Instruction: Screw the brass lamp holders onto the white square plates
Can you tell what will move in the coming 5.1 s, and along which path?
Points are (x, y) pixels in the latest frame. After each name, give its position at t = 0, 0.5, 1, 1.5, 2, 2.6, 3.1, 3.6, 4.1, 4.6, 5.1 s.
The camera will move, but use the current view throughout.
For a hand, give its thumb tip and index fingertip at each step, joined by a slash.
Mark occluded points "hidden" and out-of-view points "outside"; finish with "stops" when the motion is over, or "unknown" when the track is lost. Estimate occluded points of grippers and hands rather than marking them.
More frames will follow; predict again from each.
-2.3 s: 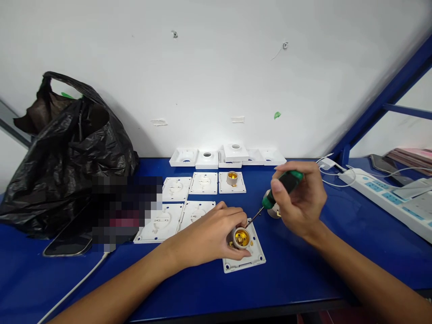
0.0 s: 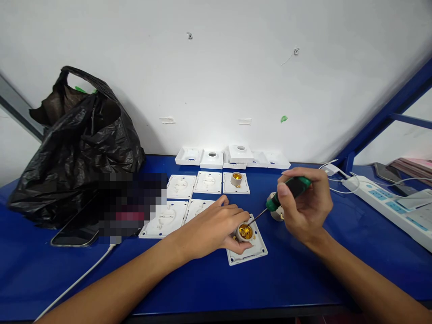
green and black screwdriver: (279, 198) (274, 204) (272, 208) (269, 208) (265, 207) (254, 204) (255, 199) (251, 199) stops
right hand: (277, 185)/(284, 177) (265, 198)/(273, 185) (263, 203)/(272, 190) (259, 203)/(268, 188) (256, 211)/(257, 185) (250, 213)/(253, 181) (250, 210)/(256, 174) (251, 214)/(253, 175) (251, 214)/(260, 179) (251, 214)/(255, 178) (251, 212)/(255, 179)

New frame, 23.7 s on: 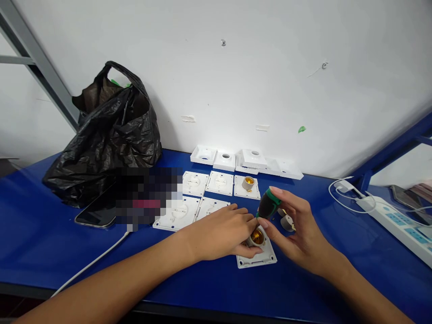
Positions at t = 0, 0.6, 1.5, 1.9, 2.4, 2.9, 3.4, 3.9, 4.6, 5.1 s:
green and black screwdriver: (267, 207) (266, 207) (266, 209) (266, 209) (266, 209) (266, 209) (269, 207) (272, 206) (272, 208) (280, 213)
right hand: (265, 223)/(271, 190) (265, 224)/(271, 190) (265, 224)/(272, 193) (266, 224)/(272, 193) (265, 224)/(272, 192) (265, 224)/(271, 192) (267, 221)/(274, 190) (269, 218)/(277, 189) (268, 219)/(272, 190) (267, 217)/(285, 191)

